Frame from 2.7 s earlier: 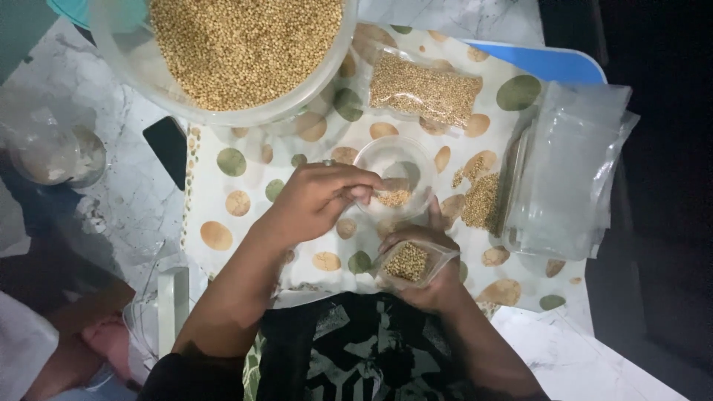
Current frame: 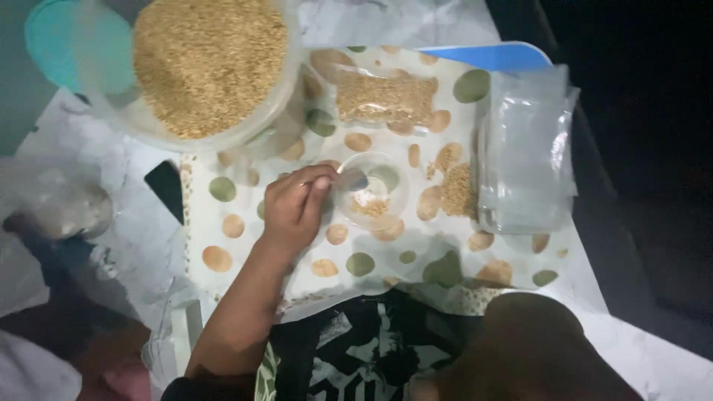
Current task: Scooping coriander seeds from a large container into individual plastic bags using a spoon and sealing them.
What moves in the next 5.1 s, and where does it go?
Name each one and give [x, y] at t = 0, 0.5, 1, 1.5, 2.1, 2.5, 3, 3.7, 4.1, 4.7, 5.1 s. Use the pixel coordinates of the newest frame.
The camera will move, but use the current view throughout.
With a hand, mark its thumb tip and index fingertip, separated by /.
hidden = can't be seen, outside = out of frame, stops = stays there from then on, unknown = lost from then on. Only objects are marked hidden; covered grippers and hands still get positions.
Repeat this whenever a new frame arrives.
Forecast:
metal spoon: [338, 178] [335, 187] [344, 184] [347, 187] [347, 178] [347, 180] [355, 182] [352, 171] [354, 181] [349, 186] [345, 185]
clear zip bag of coriander seeds: hidden hidden [486, 336] [403, 319] [382, 294] [377, 291] [375, 279] [380, 275] stops
left hand: [322, 173]/[338, 175] [322, 178]/[338, 179] [329, 190]/[342, 187] [331, 189]/[343, 186] [332, 188]/[347, 182] [331, 186]/[344, 182] [346, 190]/[356, 182] [338, 181]/[354, 180] [338, 178]/[353, 183] [336, 170]/[345, 197] [325, 164]/[344, 182]

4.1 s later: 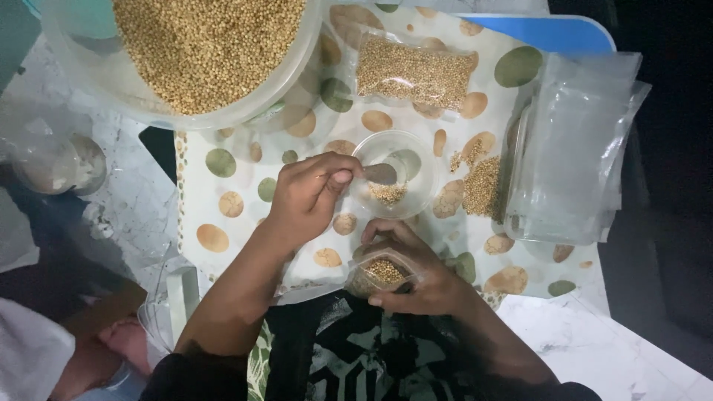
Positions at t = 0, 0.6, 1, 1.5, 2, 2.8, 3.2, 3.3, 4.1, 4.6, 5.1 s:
metal spoon: [363, 172] [357, 175] [353, 172] [339, 189] [342, 245] [374, 178] [369, 167] [363, 169] [349, 157] [347, 167] [337, 168]
small clear plastic bowl: [392, 174] [392, 174] [392, 174] [392, 174] [392, 174] [392, 174] [392, 174] [392, 174] [392, 174] [383, 176] [373, 170]
left hand: [345, 167]/[362, 173] [344, 156]/[351, 187] [332, 146]/[351, 168] [305, 160]/[332, 185] [305, 233]/[332, 249] [356, 193]/[379, 179] [344, 191]/[365, 181] [354, 197]/[368, 188] [351, 170]/[343, 142] [340, 168]/[352, 133] [330, 167]/[340, 134]
right hand: [369, 305]/[359, 263] [368, 302]/[358, 262] [370, 303]/[358, 262] [369, 306]/[361, 264] [370, 305]/[371, 245] [370, 297]/[365, 260] [371, 297]/[366, 260] [372, 296]/[366, 260] [377, 303]/[367, 269] stops

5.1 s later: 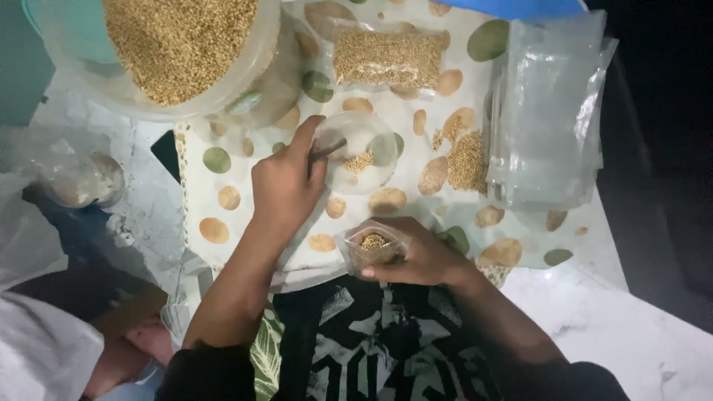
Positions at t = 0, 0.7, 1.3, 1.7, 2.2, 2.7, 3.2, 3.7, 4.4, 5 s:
metal spoon: [321, 154] [314, 224] [321, 256] [316, 262] [313, 271] [310, 279] [307, 224] [316, 159] hidden hidden
small clear plastic bowl: [353, 153] [371, 195] [371, 214] [374, 226] [372, 236] [370, 247] [330, 190] [352, 150] [326, 146] [326, 146]
clear zip bag of coriander seeds: [372, 246] [378, 255] [378, 259] [378, 263] [373, 268] [377, 258] [378, 254] [367, 273] [413, 234] [282, 135]
left hand: [315, 154]/[320, 121] [307, 194]/[326, 167] [318, 220]/[331, 197] [318, 231]/[334, 209] [321, 242]/[330, 224] [319, 258]/[326, 240] [284, 204]/[270, 169] [313, 163]/[308, 119] [267, 240]/[300, 187] unknown
right hand: [362, 274]/[350, 247] [366, 272]/[358, 244] [365, 272]/[357, 238] [372, 269]/[361, 234] [358, 272]/[353, 252] [365, 274]/[361, 243] [367, 281]/[360, 240] [360, 303]/[345, 267] [391, 293]/[400, 186] unknown

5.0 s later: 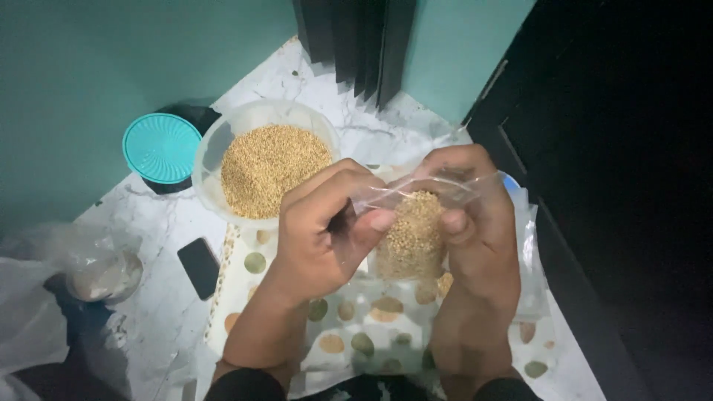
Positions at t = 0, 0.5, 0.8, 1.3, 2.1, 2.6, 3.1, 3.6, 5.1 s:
clear zip bag of coriander seeds: [412, 231] [403, 190] [401, 184] [392, 183] [389, 176] [390, 178] [386, 175] [390, 185] [395, 176]
left hand: [388, 215]/[391, 207] [380, 170]/[386, 176] [380, 161]/[382, 175] [379, 158]/[384, 159] [380, 155]/[383, 156] [370, 156]/[372, 166] [367, 162]/[377, 160] [384, 169]/[384, 163] [387, 174]/[382, 162]
right hand: [449, 216]/[424, 179] [429, 157]/[417, 158] [429, 154]/[421, 153] [406, 162]/[409, 158] [400, 156]/[408, 155] [410, 153]/[414, 164] [400, 171]/[406, 159] [399, 163]/[406, 165] [408, 165]/[422, 160]

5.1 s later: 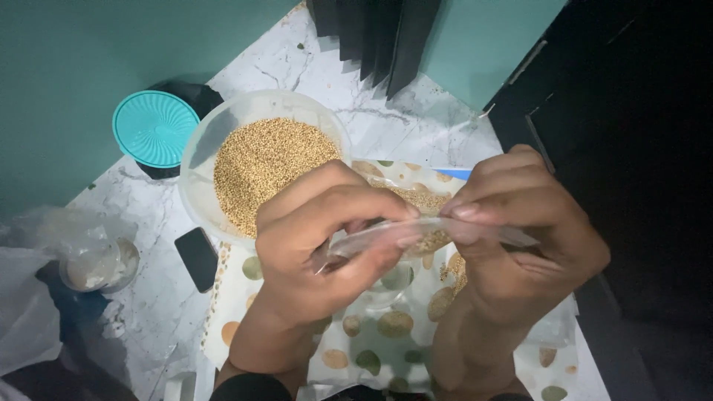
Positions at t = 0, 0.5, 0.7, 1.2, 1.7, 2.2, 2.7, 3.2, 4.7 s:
clear zip bag of coriander seeds: [426, 235] [425, 233] [428, 234] [425, 246] [436, 227] [426, 176] [471, 159] [464, 149] [432, 232]
left hand: [417, 235]/[408, 215] [412, 232]/[404, 213] [402, 226]/[390, 206] [376, 221]/[370, 216] [408, 207]/[415, 204] [377, 171]/[387, 146] [455, 232]/[374, 223] [435, 218]/[384, 222] [417, 224]/[400, 215]
right hand: [444, 219]/[464, 213] [466, 214]/[465, 207] [489, 207]/[481, 198] [510, 215]/[497, 221] [520, 187]/[499, 186] [414, 202]/[435, 199] [476, 197]/[460, 156] [450, 196]/[451, 167] [457, 223]/[459, 161]

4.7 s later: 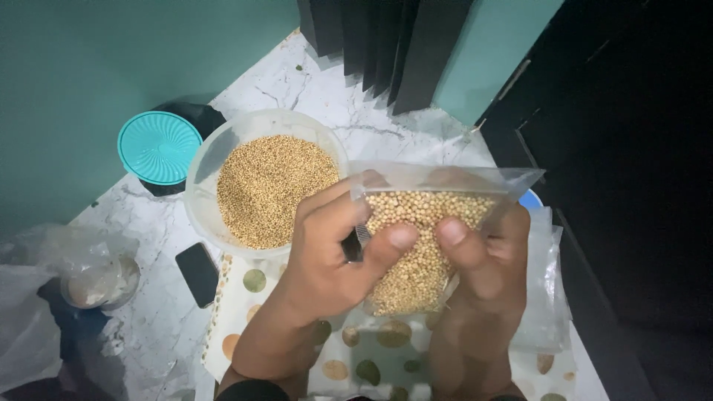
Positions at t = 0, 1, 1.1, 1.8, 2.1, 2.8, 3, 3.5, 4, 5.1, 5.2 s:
clear zip bag of coriander seeds: [421, 236] [421, 262] [422, 262] [430, 251] [461, 225] [433, 184] [464, 172] [425, 145] [439, 129] [422, 129] [420, 130]
left hand: [406, 228]/[393, 222] [383, 229]/[369, 266] [383, 230]/[369, 269] [391, 212]/[364, 250] [435, 260]/[379, 252] [403, 216]/[352, 231] [431, 250]/[376, 242] [410, 214]/[388, 215] [427, 224]/[401, 217] [399, 212]/[371, 237] [396, 214]/[369, 240]
right hand: [443, 226]/[444, 171] [461, 233]/[434, 178] [469, 231]/[441, 171] [469, 243]/[473, 203] [525, 195]/[495, 212] [435, 225]/[426, 225] [466, 211]/[454, 230] [431, 232]/[424, 221] [436, 207]/[431, 208] [440, 212]/[420, 218] [440, 216]/[421, 220]

